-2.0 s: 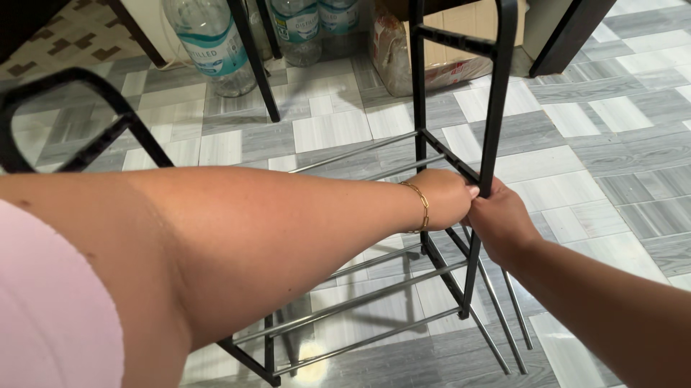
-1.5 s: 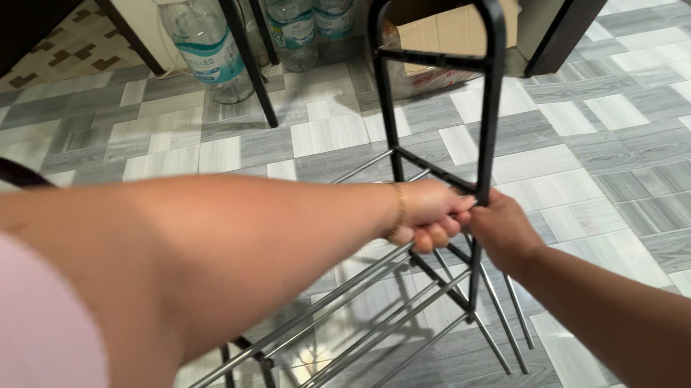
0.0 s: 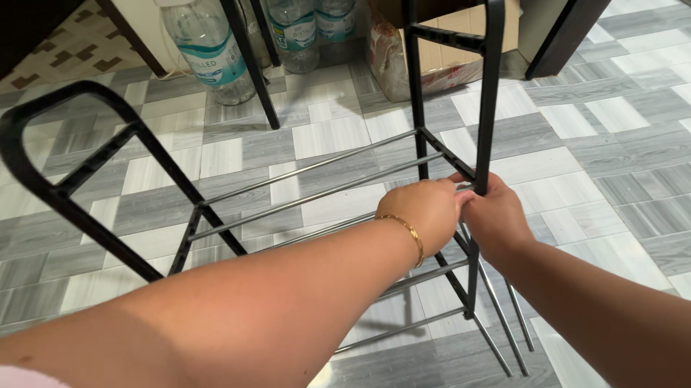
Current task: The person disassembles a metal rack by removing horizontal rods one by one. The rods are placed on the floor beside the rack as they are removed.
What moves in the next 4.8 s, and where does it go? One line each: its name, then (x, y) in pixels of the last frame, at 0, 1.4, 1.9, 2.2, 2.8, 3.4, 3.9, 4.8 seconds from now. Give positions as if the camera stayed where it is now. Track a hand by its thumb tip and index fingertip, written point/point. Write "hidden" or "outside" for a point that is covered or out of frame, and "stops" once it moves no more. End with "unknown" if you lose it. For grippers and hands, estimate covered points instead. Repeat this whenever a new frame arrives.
silver metal rod: (324, 242) (338, 233) (330, 217) (330, 217) (330, 217) (313, 218) (314, 224) (314, 209)
left hand: (467, 193)/(443, 209) (437, 205)/(421, 189) (189, 228)/(129, 223) (211, 227)/(189, 229) (198, 200)/(209, 212) (168, 200)/(203, 224) (162, 198)/(195, 220) (160, 184)/(192, 210)
right hand: (453, 194)/(451, 182) (463, 183)/(458, 169) (463, 178)/(463, 167) (467, 177)/(467, 162) (452, 234)/(469, 207) (360, 221)/(365, 208) (363, 214)/(390, 230) (385, 210)/(390, 193)

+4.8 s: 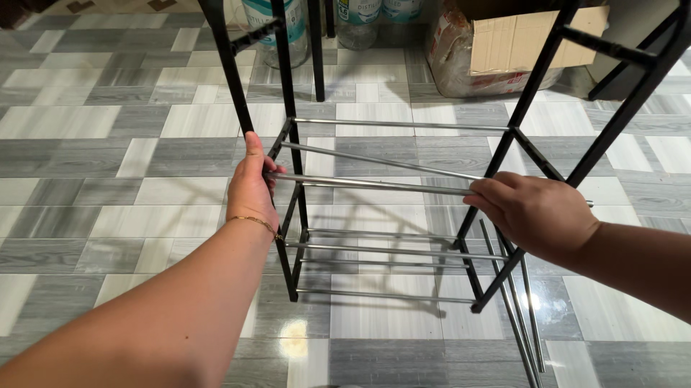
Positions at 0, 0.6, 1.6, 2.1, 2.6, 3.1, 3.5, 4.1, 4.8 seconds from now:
black metal rack frame: (399, 194) (399, 197) (400, 199) (392, 195) (371, 183) (376, 187) (384, 187) (389, 190) (405, 182)
silver metal rod: (430, 189) (429, 206) (426, 203) (473, 254) (482, 249) (469, 253) (495, 288) (562, 361) (540, 350)
left hand: (247, 135)/(266, 168) (247, 140)/(264, 171) (249, 143)/(268, 175) (233, 142)/(253, 174) (195, 152)/(231, 179) (207, 167)/(238, 193) (225, 177)/(251, 195) (226, 175)/(248, 188) (239, 159)/(248, 175)
right hand: (470, 206)/(474, 191) (467, 212)/(481, 231) (437, 213)/(438, 204) (462, 238)/(468, 264) (492, 243)/(489, 268) (477, 256)/(475, 278) (496, 295)/(489, 301) (585, 379)/(583, 382) (562, 376)/(557, 379)

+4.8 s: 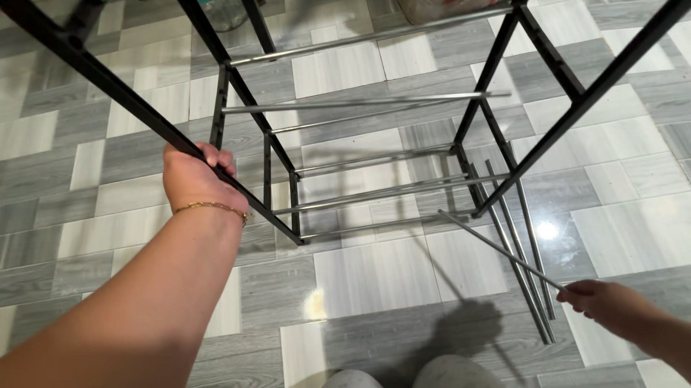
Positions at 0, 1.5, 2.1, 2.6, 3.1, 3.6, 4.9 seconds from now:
black metal rack frame: (378, 129) (380, 155) (376, 135) (369, 162) (370, 168) (357, 165) (354, 159)
silver metal rod: (545, 279) (477, 269) (457, 249) stops
silver metal rod: (365, 102) (365, 102) (365, 102) (365, 102) (361, 151) (352, 154) (369, 133)
left hand: (182, 137)/(196, 154) (173, 122)/(200, 148) (189, 141)/(210, 164) (187, 172)/(200, 192) (229, 165)/(231, 167) (234, 145)/(240, 151) (225, 151)/(237, 155)
right hand: (569, 299)/(564, 302) (485, 270)/(488, 268) (501, 273)/(500, 254) (443, 243)/(435, 224) (361, 161)/(362, 150) (310, 168)/(314, 147) (326, 126)/(323, 119)

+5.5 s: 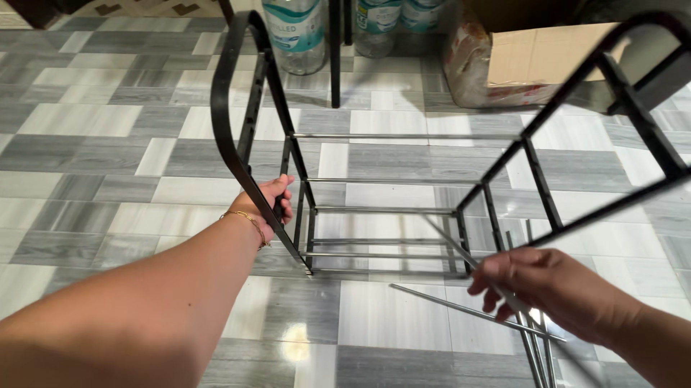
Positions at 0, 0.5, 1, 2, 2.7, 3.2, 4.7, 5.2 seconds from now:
black metal rack frame: (389, 199) (390, 188) (396, 181) (392, 188) (393, 193) (388, 186) (383, 174) (387, 169)
silver metal rod: (476, 313) (476, 313) (476, 313) (476, 313) (507, 338) (524, 343) (533, 341) (510, 318)
silver metal rod: (507, 296) (523, 329) (534, 338) (502, 333) (509, 338) (515, 347) (530, 352) (504, 330)
left hand: (284, 175)/(292, 181) (280, 170)/(287, 176) (278, 163)/(283, 170) (262, 135)/(272, 144) (260, 130)/(270, 142) (257, 123)/(269, 135) (250, 120)/(259, 132) (262, 131)/(270, 138)
right hand: (491, 263)/(479, 283) (550, 363)/(551, 352) (553, 355)/(551, 349) (514, 354)/(510, 347) (511, 349)/(508, 342) (521, 354)/(521, 350) (523, 361)/(534, 360) (527, 350)/(543, 341)

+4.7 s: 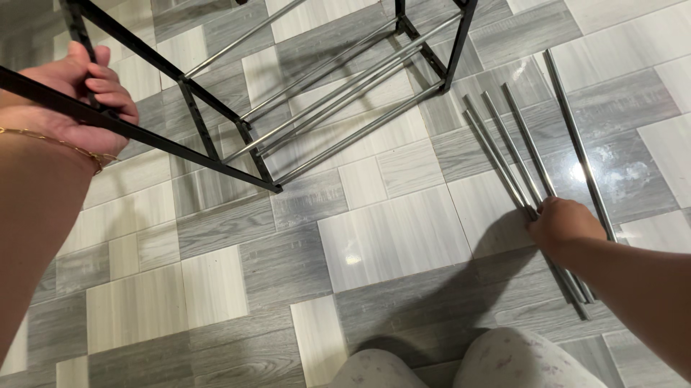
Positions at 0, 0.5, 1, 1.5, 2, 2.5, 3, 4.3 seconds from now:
black metal rack frame: (302, 59) (296, 48) (321, 67) (328, 83) (334, 82) (333, 94) (327, 101) (322, 121)
silver metal rod: (524, 200) (518, 176) stops
silver metal rod: (524, 213) (511, 188) stops
silver metal rod: outside outside outside outside outside outside outside (315, 5)
left hand: (77, 43)/(100, 56) (100, 52)/(118, 59) (120, 86)/(143, 96) (133, 82)/(159, 102) (146, 47)/(145, 61) (135, 46)/(161, 65) (124, 51)/(150, 67) (92, 55)/(118, 77)
right hand: (529, 222)/(543, 217) (530, 210)/(550, 194) (445, 156)/(459, 146) (168, 16)/(180, 5) (123, 30)/(143, 25) (95, 44)/(132, 51) (97, 45)/(140, 57) (102, 56)/(160, 70)

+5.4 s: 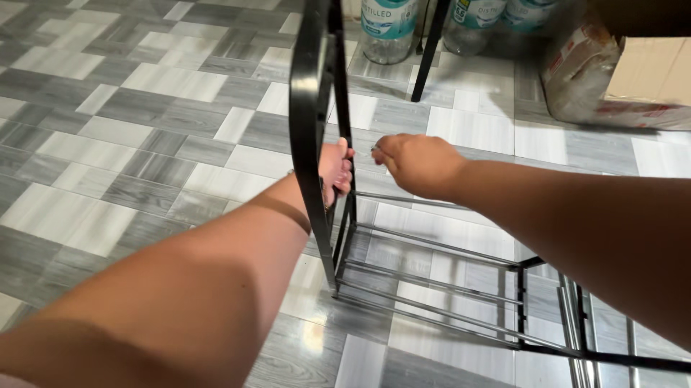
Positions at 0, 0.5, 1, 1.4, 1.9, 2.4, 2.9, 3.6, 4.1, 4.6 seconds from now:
black metal rack frame: (453, 232) (455, 240) (491, 239) (491, 239) (491, 239) (505, 236) (505, 238) (508, 239) (511, 247) (511, 247)
silver metal rod: (507, 181) (491, 188) (533, 186) (533, 186) (533, 186) (511, 181) (485, 185) (518, 191) (589, 324) outside
left hand: (342, 140)/(348, 156) (345, 152)/(351, 169) (284, 264)/(298, 271) (330, 264)/(343, 267) (575, 204)/(564, 200) (637, 214)/(627, 203) (604, 214)/(581, 217) (647, 216)/(637, 217) outside outside
right hand: (381, 156)/(383, 159) (411, 176)/(411, 163) outside (634, 327)/(622, 307) outside outside/(688, 217) outside/(685, 224) (688, 206)/(677, 208) outside outside

